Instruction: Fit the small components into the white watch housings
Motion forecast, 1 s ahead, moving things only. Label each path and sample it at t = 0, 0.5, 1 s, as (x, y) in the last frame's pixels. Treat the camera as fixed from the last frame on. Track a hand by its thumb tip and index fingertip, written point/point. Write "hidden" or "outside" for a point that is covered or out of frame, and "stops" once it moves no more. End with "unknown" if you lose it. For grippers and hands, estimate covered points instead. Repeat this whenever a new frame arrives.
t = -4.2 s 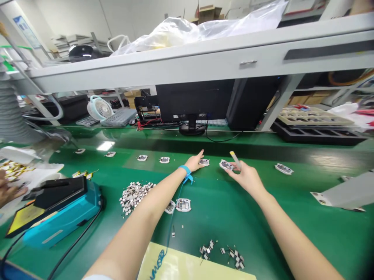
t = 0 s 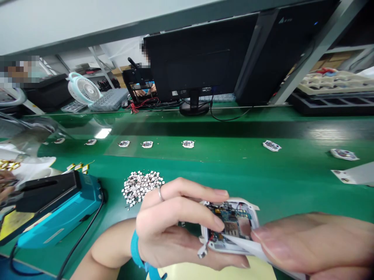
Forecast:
white watch housing: (231, 226) (230, 156) (220, 144)
white watch housing: (271, 145) (271, 145) (260, 144)
white-tipped tweezers: hidden (355, 119) (268, 138)
left hand: (259, 261)/(220, 225) (234, 171)/(225, 165) (228, 141)/(227, 136)

